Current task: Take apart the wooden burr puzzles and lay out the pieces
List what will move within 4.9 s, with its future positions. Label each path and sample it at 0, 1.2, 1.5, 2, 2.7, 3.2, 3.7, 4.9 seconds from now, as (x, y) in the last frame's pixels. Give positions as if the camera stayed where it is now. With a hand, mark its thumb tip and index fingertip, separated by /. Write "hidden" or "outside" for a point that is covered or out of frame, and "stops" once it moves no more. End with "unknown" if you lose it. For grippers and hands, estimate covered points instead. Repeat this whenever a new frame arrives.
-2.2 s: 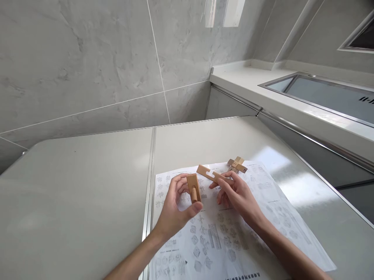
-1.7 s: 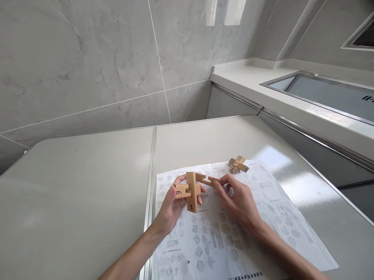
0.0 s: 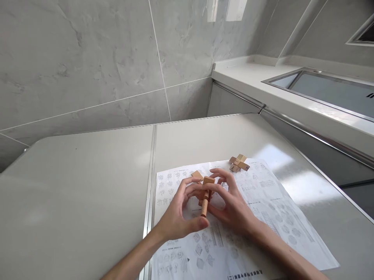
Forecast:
flat wooden piece with side notch: (200, 179) (200, 179) (200, 179) (200, 179) (200, 179) (200, 179) (200, 179) (188, 198)
flat wooden piece with closed slot: (207, 187) (208, 189) (207, 189) (201, 188) (192, 179) (188, 178) (189, 182) (182, 201)
flat wooden piece with C-shaped slot: (206, 202) (221, 197) (220, 202) (214, 203) (216, 207) (220, 182) (219, 182) (193, 193)
left hand: (211, 226)/(202, 182) (210, 202)/(216, 188) (209, 199)/(215, 191) (203, 193)/(208, 190) (195, 184)/(200, 184) (189, 185)/(191, 178) (200, 195)/(200, 196) (204, 206)/(198, 178)
right hand: (208, 197)/(201, 190) (210, 194)/(207, 190) (209, 196)/(206, 193) (210, 201)/(203, 199) (207, 207)/(207, 205) (220, 178)/(225, 191) (216, 176)/(223, 185) (209, 192)/(198, 182)

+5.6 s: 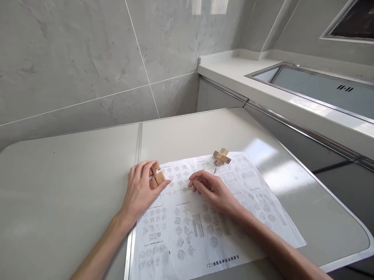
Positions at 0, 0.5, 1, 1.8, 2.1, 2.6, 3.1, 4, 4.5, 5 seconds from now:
flat wooden piece with closed slot: (150, 190) (140, 184) stops
notched pale wooden block: (221, 157) (221, 157) (221, 157) (221, 157) (217, 153) (198, 159) (181, 194) (179, 192) (183, 206) (181, 207)
notched pale wooden block: (221, 157) (221, 157) (221, 157) (221, 157) (217, 153) (198, 159) (181, 197) (179, 196) (182, 209) (180, 210)
pale wooden block with thin neck: (221, 157) (221, 157) (221, 157) (221, 157) (217, 153) (198, 159) (182, 192) (182, 190) (184, 204) (182, 204)
left hand: (168, 179)/(157, 162) (191, 215)/(182, 226) (189, 212)/(173, 217) (190, 210)/(174, 216) (190, 210)/(175, 217) (190, 201)/(179, 208) (191, 214)/(186, 181) (188, 208)/(181, 181) (193, 231)/(191, 196) (195, 226)/(182, 199)
right hand: (195, 182)/(190, 184) (204, 168)/(204, 171) (212, 161)/(216, 146) (205, 166)/(203, 166) (208, 164)/(211, 149) (205, 166)/(202, 174) (196, 194)/(192, 200) (190, 188)/(189, 195) (188, 209)/(191, 220) (182, 211)/(188, 211)

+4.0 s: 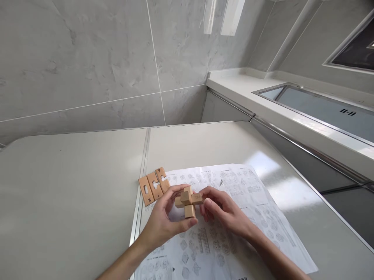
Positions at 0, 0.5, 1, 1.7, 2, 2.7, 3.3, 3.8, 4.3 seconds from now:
notched pale wooden block: (188, 202) (193, 218) (189, 218) (187, 209) (188, 209) (192, 185) (181, 191) (179, 202) (181, 209)
notched pale wooden block: (189, 206) (193, 221) (190, 222) (188, 213) (189, 212) (187, 199) (188, 205) stops
pale wooden block with thin neck: (192, 200) (194, 215) (191, 216) (188, 206) (189, 206) (197, 187) (195, 198) (196, 192) (195, 207)
left hand: (198, 221)/(189, 190) (204, 247)/(200, 207) (205, 241)/(191, 210) (201, 222)/(186, 203) (203, 223)/(190, 203) (194, 206)/(190, 190) (182, 195)/(174, 206) (180, 207)/(173, 217) (190, 221)/(198, 199)
right hand: (201, 199)/(198, 206) (200, 221)/(201, 234) (191, 223)/(195, 224) (195, 210)/(193, 207) (196, 208)/(194, 206) (202, 191)/(199, 188) (199, 201)/(198, 202) (203, 201)/(207, 201) (197, 218)/(198, 219)

